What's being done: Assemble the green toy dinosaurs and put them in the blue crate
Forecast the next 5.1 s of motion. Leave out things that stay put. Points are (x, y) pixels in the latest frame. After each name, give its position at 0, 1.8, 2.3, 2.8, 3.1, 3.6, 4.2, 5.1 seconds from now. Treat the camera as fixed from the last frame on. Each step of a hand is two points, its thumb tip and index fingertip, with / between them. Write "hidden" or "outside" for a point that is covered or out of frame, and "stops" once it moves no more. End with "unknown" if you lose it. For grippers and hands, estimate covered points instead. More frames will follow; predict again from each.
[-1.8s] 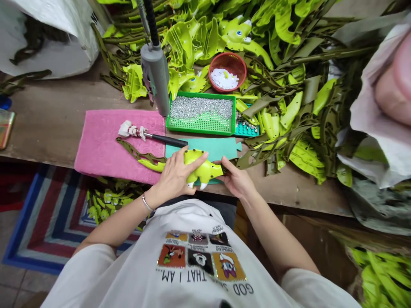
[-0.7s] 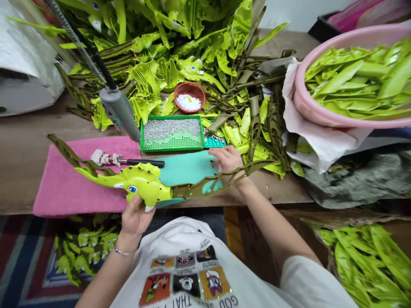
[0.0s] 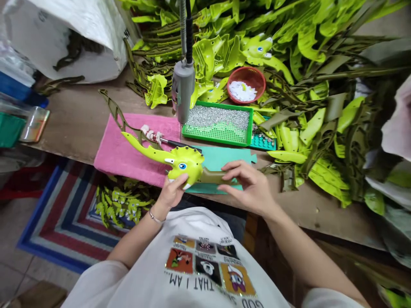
green toy dinosaur bow with olive frame: (188, 167) (179, 166) (175, 164) (175, 158) (175, 161) stops
curved lime-green plastic cover, inner half: hidden hidden hidden hidden (247, 176) (236, 176) (236, 177) (233, 175)
left hand: (188, 173)/(187, 162) (208, 180)/(218, 167) (204, 180)/(210, 166) (207, 176)/(210, 165) (213, 186)/(208, 169) (212, 188)/(207, 171) (212, 189)/(208, 172) (205, 182)/(206, 173)
right hand: (223, 184)/(226, 179) outside unknown

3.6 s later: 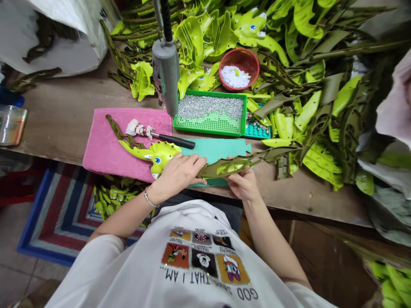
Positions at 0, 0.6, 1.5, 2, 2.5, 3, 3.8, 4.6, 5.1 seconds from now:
curved lime-green plastic cover with screw holes: hidden hidden hidden hidden (324, 137) (228, 165) (214, 171) (221, 166) (218, 167)
left hand: (206, 181)/(201, 165) (206, 182)/(201, 166) (200, 176)/(200, 166) (202, 177)/(203, 167) (218, 162)/(210, 169) (216, 174)/(210, 171) (218, 154)/(215, 167) (213, 177)/(210, 170) (199, 173)/(209, 159)
right hand: (227, 176)/(228, 161) (220, 178)/(226, 163) (228, 168)/(237, 155) (264, 161)/(260, 154) (305, 139)/(342, 109) (227, 168)/(240, 160) (218, 174)/(210, 169) (242, 162)/(241, 165) (241, 161)/(243, 166)

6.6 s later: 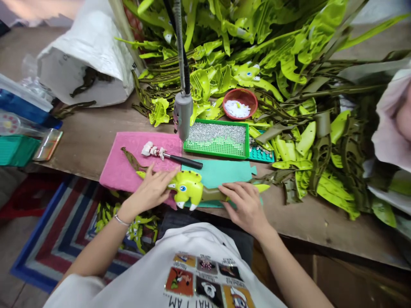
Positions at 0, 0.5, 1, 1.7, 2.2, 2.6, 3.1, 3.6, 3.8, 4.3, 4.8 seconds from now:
green toy dinosaur bow with olive frame: (190, 188) (205, 186) (205, 186) (205, 186) (205, 185) (206, 186) (203, 178) (201, 177) (201, 177) (209, 179) (211, 179)
curved lime-green plastic cover with screw holes: (259, 188) (251, 187) (251, 187) (251, 187) (264, 181) (259, 185) (254, 186) (254, 186) (252, 186) (251, 187) (249, 186)
left hand: (167, 186)/(179, 168) (205, 153)/(212, 149) (205, 129)/(210, 128) (214, 135)/(215, 136) (184, 178)/(180, 180) (186, 185)/(185, 186) (187, 186)/(186, 187) (179, 189)/(180, 191) (180, 189)/(181, 191) (172, 190)/(175, 191) (169, 186)/(171, 184)
right hand: (224, 197)/(218, 187) (236, 147)/(230, 137) (221, 132)/(215, 126) (229, 134)/(234, 129) (216, 165)/(221, 162) (215, 179)/(212, 179) (192, 189)/(195, 184) (190, 183)/(186, 182) (187, 188)/(182, 182) (176, 189)/(173, 185) (173, 183)/(172, 181)

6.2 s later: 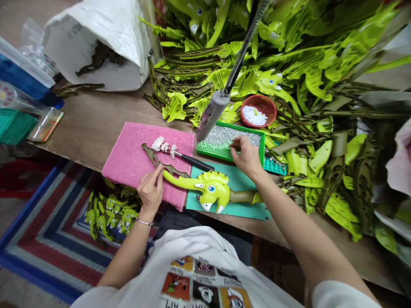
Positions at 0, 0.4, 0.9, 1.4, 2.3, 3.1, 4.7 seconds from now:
green toy dinosaur bow with olive frame: (216, 189) (214, 191) (215, 190) (214, 189) (211, 192) (201, 194) (204, 198)
curved lime-green plastic cover with screw holes: (258, 198) (252, 200) (254, 202) (262, 199) hidden (247, 198) (250, 200)
grey electric screwdriver: (213, 114) (213, 114) (213, 114) (213, 114) (187, 120) (167, 152) (215, 173)
left hand: (162, 173)/(163, 166) (157, 176)/(157, 163) (167, 168)/(160, 164) (168, 170)/(161, 170) (186, 181)/(169, 178) (185, 180)/(169, 173) (183, 178)/(171, 176)
right hand: (232, 149)/(232, 142) (227, 147)/(229, 138) (229, 162)/(232, 156) (211, 207)/(208, 210) (163, 148)/(165, 139) (146, 165)/(150, 162) (186, 179)/(187, 169)

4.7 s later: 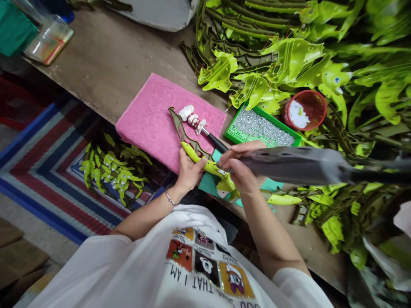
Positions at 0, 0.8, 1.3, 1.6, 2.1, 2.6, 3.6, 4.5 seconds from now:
green toy dinosaur bow with olive frame: (226, 182) (231, 177) (239, 178) (241, 179) (237, 174) (235, 171) stops
curved lime-green plastic cover with screw holes: (284, 199) (283, 202) (296, 202) (306, 202) hidden hidden (279, 192) hidden
grey electric screwdriver: (292, 165) (322, 197) (338, 194) (333, 187) (316, 221) (325, 184) (337, 136) (354, 222)
left hand: (209, 156)/(192, 150) (212, 157)/(192, 150) (213, 158)/(194, 148) (211, 161)/(191, 144) (229, 193)/(224, 182) (225, 190)/(224, 183) (230, 194)/(238, 154) (239, 186)/(245, 157)
right hand: (229, 159)/(234, 149) (265, 174)/(273, 169) (275, 173)/(279, 175) (277, 174)/(279, 171) (252, 200)/(250, 195) unknown

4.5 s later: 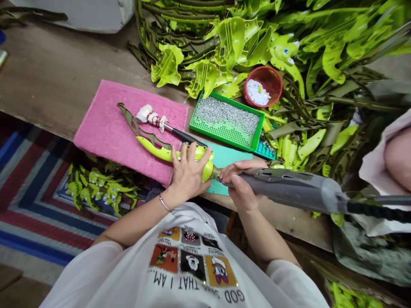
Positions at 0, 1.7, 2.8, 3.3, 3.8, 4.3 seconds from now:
green toy dinosaur bow with olive frame: (203, 164) (203, 163) (175, 156) stops
curved lime-green plastic cover with screw holes: hidden (257, 173) (225, 172) (217, 174) (214, 175) (225, 172)
grey electric screwdriver: (292, 189) (263, 190) (279, 106) (307, 177) (258, 162) (286, 109)
left hand: (211, 177)/(210, 148) (208, 175)/(210, 149) (208, 175)/(211, 164) (212, 174)/(209, 164) stops
right hand: (231, 176)/(227, 182) (212, 183)/(218, 180) (246, 103)/(249, 106) (242, 165)/(249, 156) (215, 166)/(221, 162) (252, 104)/(251, 111)

